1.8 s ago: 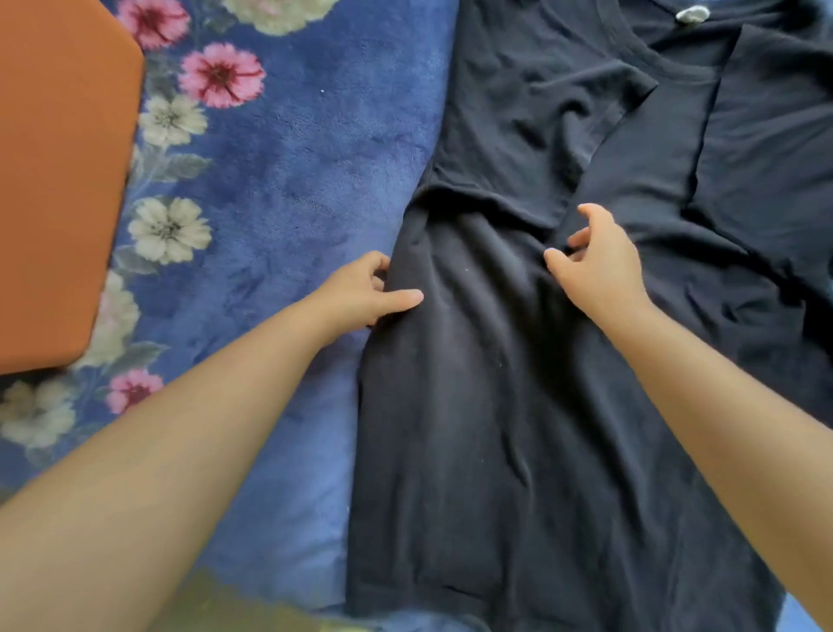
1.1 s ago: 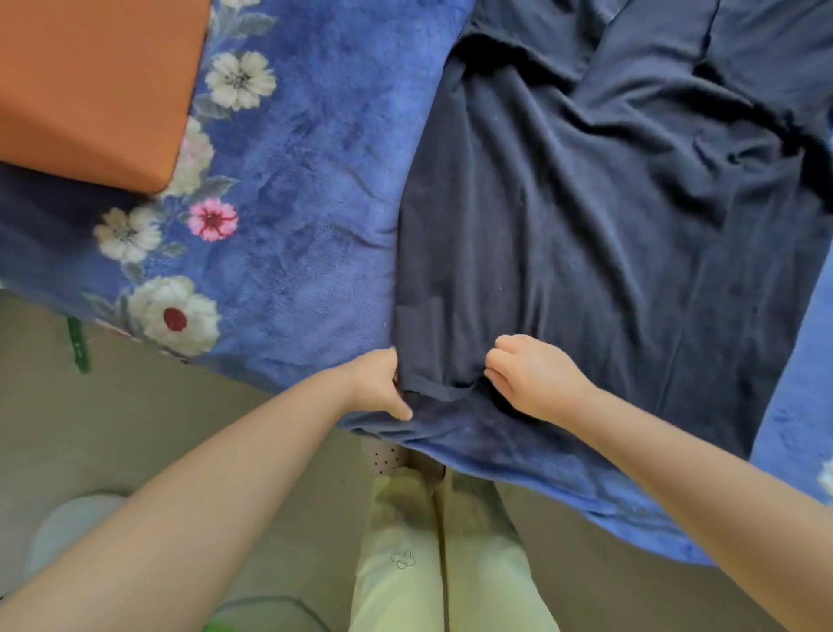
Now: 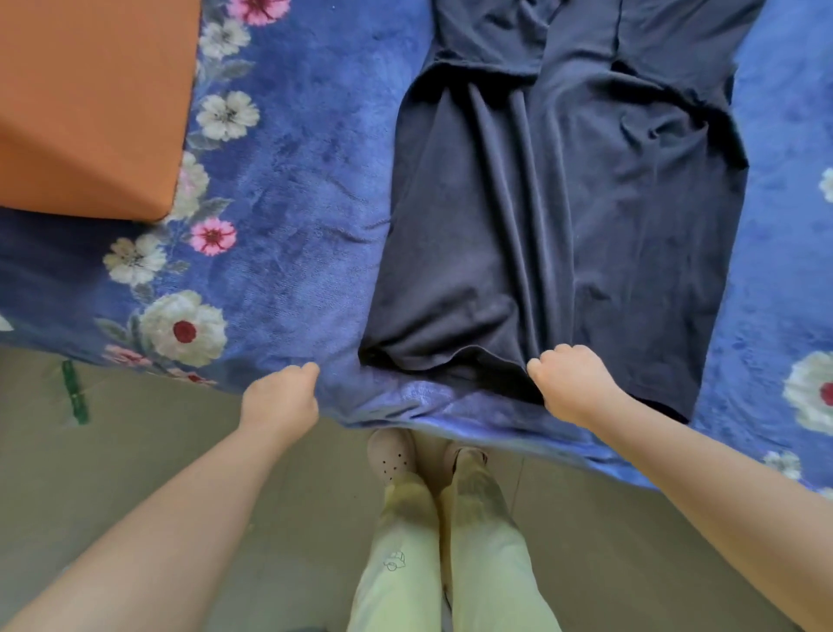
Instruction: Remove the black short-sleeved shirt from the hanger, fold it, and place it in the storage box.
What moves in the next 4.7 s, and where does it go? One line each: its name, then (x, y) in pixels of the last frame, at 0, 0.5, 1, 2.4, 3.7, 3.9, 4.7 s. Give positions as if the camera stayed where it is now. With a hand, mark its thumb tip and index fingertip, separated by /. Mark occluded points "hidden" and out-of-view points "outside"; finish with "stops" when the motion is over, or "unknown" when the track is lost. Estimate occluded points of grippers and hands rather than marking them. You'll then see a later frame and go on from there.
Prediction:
black short-sleeved T-shirt: (573, 150) (568, 154) (572, 159) (596, 170) (583, 201) stops
left hand: (303, 387)/(306, 382) (373, 338)/(394, 320) (444, 361)/(438, 334) (465, 389)/(475, 391) (378, 417)/(387, 412) (392, 436)/(417, 422) (442, 419)/(443, 414)
right hand: (551, 389)/(544, 372) (615, 410)/(621, 371) (649, 440)/(650, 411) (762, 434)/(741, 431) (732, 501)/(693, 448) (745, 482)/(720, 410) (806, 508)/(800, 476)

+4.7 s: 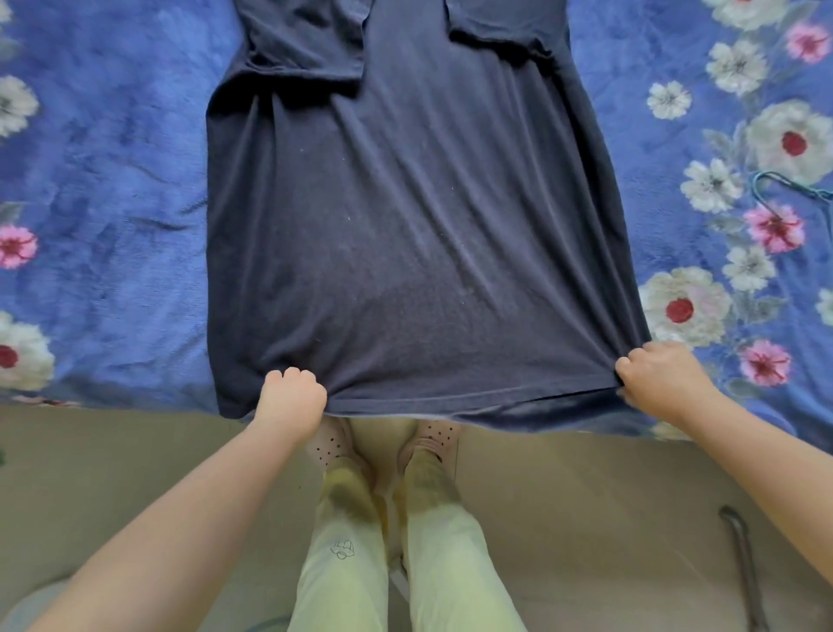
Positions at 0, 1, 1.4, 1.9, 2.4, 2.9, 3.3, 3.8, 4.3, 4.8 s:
black short-sleeved T-shirt: (410, 150) (426, 220) (430, 177) (430, 181) (422, 168) (423, 154) (423, 163) (425, 146) (400, 134) (387, 135)
left hand: (306, 400)/(311, 394) (259, 406)/(231, 419) (300, 196)/(289, 213) (277, 271)/(274, 284) (272, 52)/(276, 33) outside (272, 4)/(254, 16) (253, 17)/(225, 12) (278, 204)/(245, 206) (266, 204)/(235, 200)
right hand: (660, 423)/(648, 395) (605, 379)/(595, 389) (681, 251)/(654, 258) (622, 294)/(618, 294) (399, 83)/(427, 81) (413, 30)/(417, 49) (370, 126)/(391, 128) (380, 149)/(400, 143) (235, 5)/outside outside

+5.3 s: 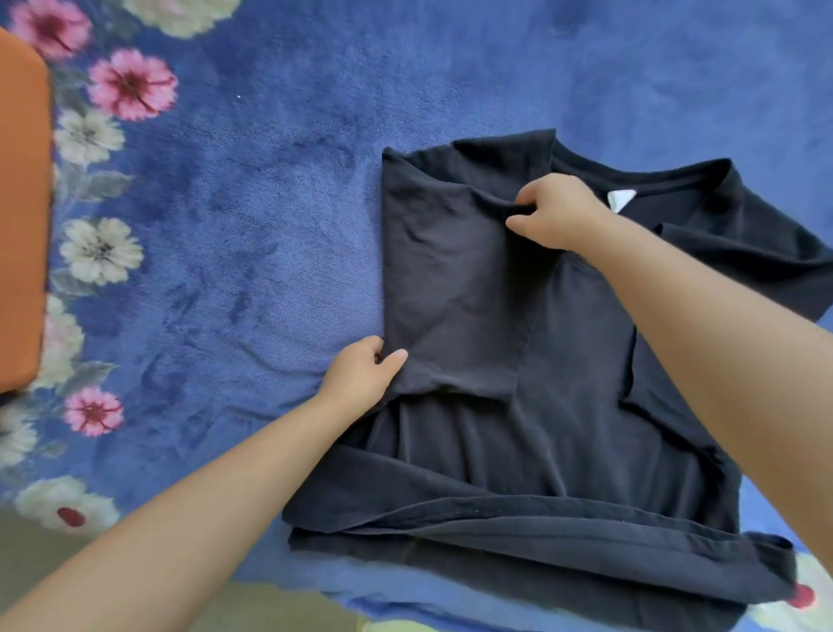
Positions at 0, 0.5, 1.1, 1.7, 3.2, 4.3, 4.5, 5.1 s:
black short-sleeved T-shirt: (560, 384) (565, 396) (566, 398) (586, 429) (568, 341) (582, 315) (574, 314) (580, 310)
left hand: (403, 345)/(382, 367) (452, 449)/(422, 408) (364, 504)/(389, 467) (376, 332)/(386, 333) (415, 149)/(415, 154) (523, 186)/(507, 136) (578, 321)/(549, 275) (562, 333)/(557, 274)
right hand: (514, 214)/(521, 220) (548, 376)/(553, 370) (689, 537)/(724, 556) outside/(805, 441) (750, 187)/(714, 168) (791, 237)/(802, 224) (792, 314)/(818, 301) (770, 374)/(790, 411)

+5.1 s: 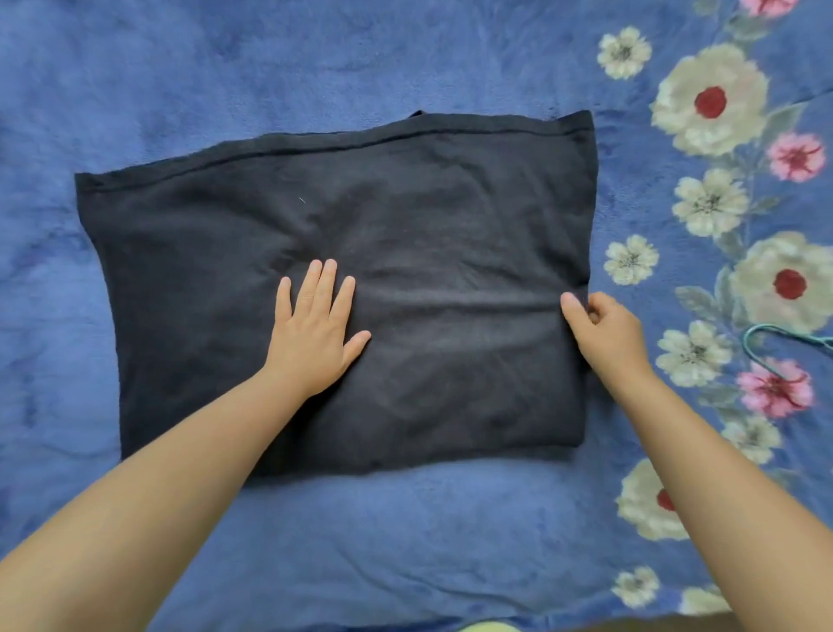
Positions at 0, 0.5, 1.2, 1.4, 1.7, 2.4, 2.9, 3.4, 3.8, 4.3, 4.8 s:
black short-sleeved T-shirt: (364, 300) (364, 298) (430, 305) (430, 317) (363, 325) (238, 308) (236, 309) (235, 317) (244, 307) (235, 308) (226, 236)
left hand: (361, 326)/(339, 273) (412, 333)/(397, 296) (551, 203)/(564, 193) (536, 198)/(535, 201) (417, 200)/(436, 189) (39, 235)/(110, 212) (85, 364)/(161, 329) (143, 383)/(203, 351) (133, 387)/(205, 357) (168, 369)/(213, 370) (183, 292)/(194, 287)
right hand: (562, 295)/(584, 326) (584, 423)/(601, 442) (550, 406)/(554, 417) (546, 414)/(545, 418) (508, 438)/(510, 444) (150, 464)/(173, 488) (230, 506)/(225, 482) (383, 376)/(302, 350) (330, 357)/(295, 338) (319, 355)/(295, 348) (271, 266)/(293, 264)

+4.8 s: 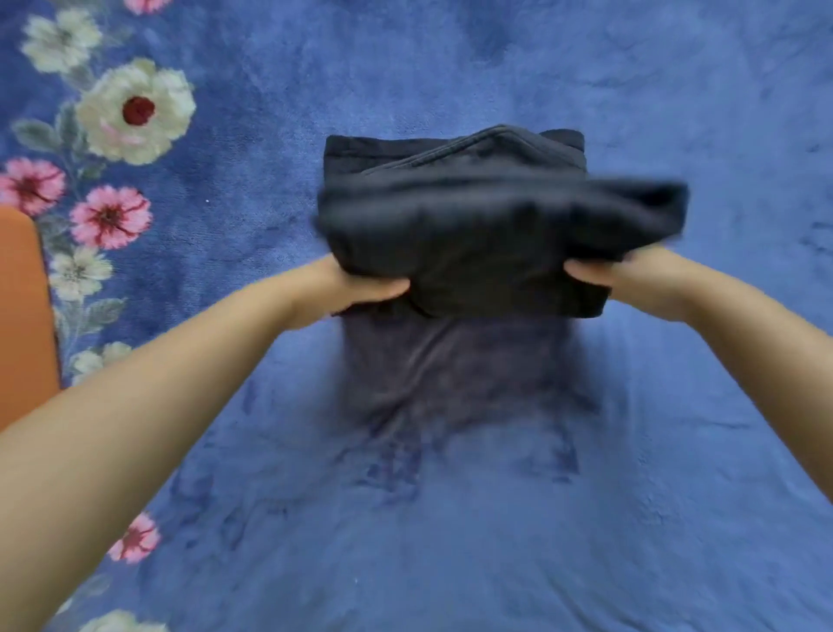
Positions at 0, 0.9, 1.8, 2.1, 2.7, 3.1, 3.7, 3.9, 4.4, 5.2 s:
black short-sleeved T-shirt: (475, 235) (470, 212) (467, 211) (468, 213) (466, 212) (468, 217) (487, 242) (495, 307) (395, 349) outside
left hand: (414, 287)/(405, 283) (366, 169)/(350, 178) (392, 144)/(361, 140) (362, 106)/(368, 109) (419, 133)/(397, 106) (420, 149)/(388, 104) (392, 258)/(411, 257) (413, 327)/(419, 281) (274, 384)/(290, 306) outside
right hand: (544, 269)/(553, 269) (597, 149)/(581, 138) (549, 106)/(578, 79) (577, 126)/(588, 135) (546, 97)/(546, 116) (544, 124)/(571, 117) (598, 271)/(540, 269) unknown

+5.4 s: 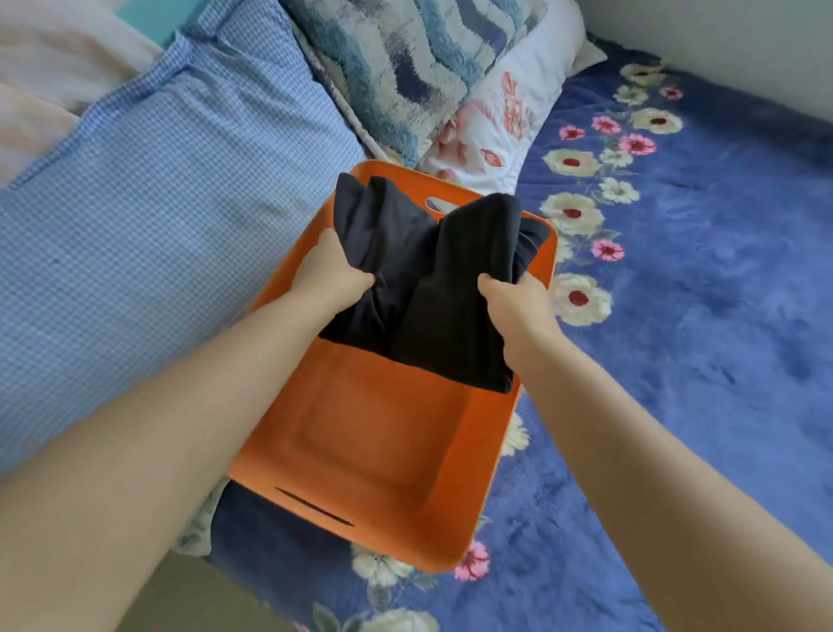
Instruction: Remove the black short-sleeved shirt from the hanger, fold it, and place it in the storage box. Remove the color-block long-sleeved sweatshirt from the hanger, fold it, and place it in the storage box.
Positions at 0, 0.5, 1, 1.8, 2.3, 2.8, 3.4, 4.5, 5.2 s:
black short-sleeved T-shirt: (429, 284) (432, 314) (418, 317) (418, 326) (438, 338) (438, 338) hidden hidden hidden
left hand: (372, 269)/(347, 242) (389, 305)/(373, 282) (402, 301)/(408, 282) (390, 306)/(378, 280) (405, 271)/(408, 251) unknown
right hand: (481, 268)/(480, 266) (472, 331)/(478, 330) (465, 329)/(475, 291) (467, 336)/(488, 308) (535, 311)/(520, 291) unknown

